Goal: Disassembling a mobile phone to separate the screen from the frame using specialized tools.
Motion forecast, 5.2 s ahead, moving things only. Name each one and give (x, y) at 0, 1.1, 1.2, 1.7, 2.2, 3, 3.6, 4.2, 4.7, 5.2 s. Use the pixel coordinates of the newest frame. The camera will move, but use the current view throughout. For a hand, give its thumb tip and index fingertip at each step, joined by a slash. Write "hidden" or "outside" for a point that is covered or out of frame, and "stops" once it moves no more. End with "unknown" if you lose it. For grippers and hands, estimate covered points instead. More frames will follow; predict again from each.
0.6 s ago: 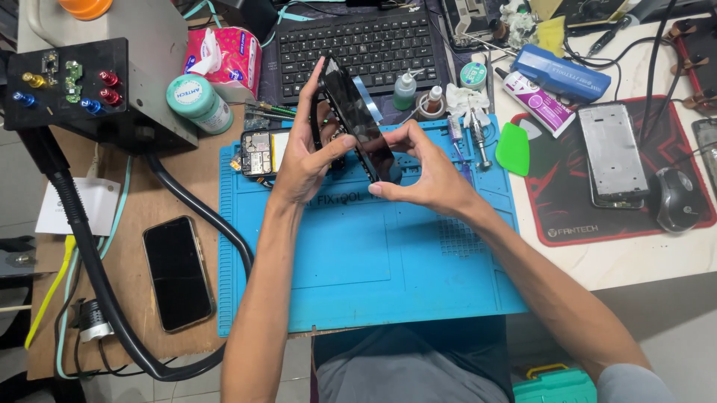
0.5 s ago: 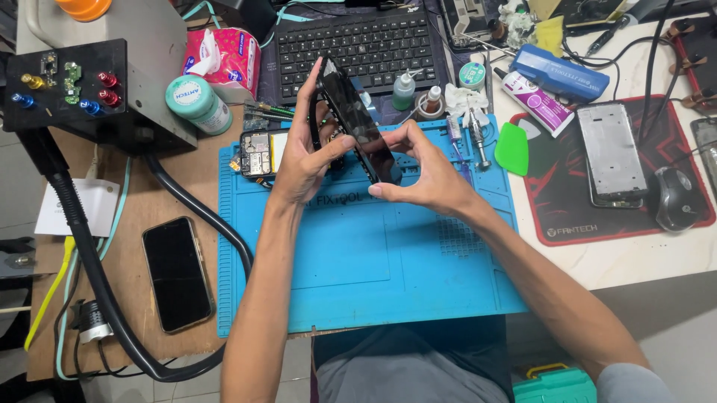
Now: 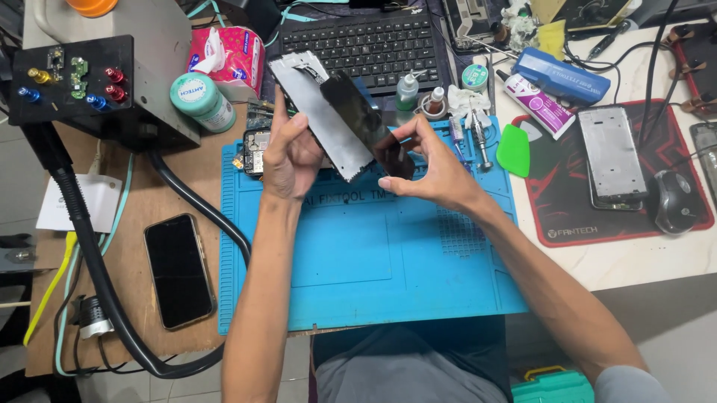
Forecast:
phone screen panel with orange flex cable: (366, 124) (400, 127) (402, 124) (403, 150) (394, 144) (373, 207) (375, 137) (355, 114) (364, 115) (381, 144)
phone frame with silver metal plate: (322, 116) (355, 154) (367, 169) (371, 214) stops
left hand: (302, 116)/(285, 70) (349, 132)/(355, 100) (361, 146)/(368, 119) (376, 160)/(377, 166) (358, 116)/(378, 130) (392, 172)/(386, 187) (343, 123)/(367, 131) (371, 141)/(367, 123) (378, 144)/(378, 130) (409, 155)/(406, 146)
right hand: (379, 187)/(390, 140) (407, 156)/(399, 103) (403, 155)/(400, 111) (399, 167)/(401, 138) (390, 143)/(387, 143) (399, 159)/(395, 164) (435, 97)/(426, 93) (435, 110)/(427, 104) (437, 113)/(433, 111) (444, 117)/(443, 117)

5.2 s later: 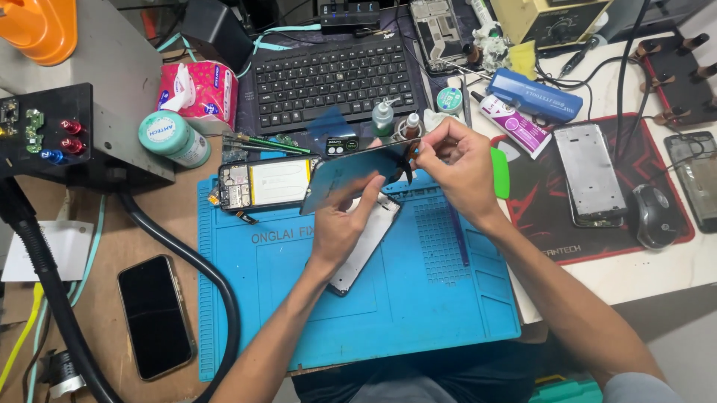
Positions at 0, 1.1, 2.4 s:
phone screen panel with orange flex cable: (356, 176) (320, 149) (338, 158)
left hand: (384, 187)/(382, 177) (331, 170)/(326, 151) (364, 179)/(366, 175)
right hand: (418, 145)/(418, 145) (425, 158)/(425, 179) (404, 159)/(410, 157)

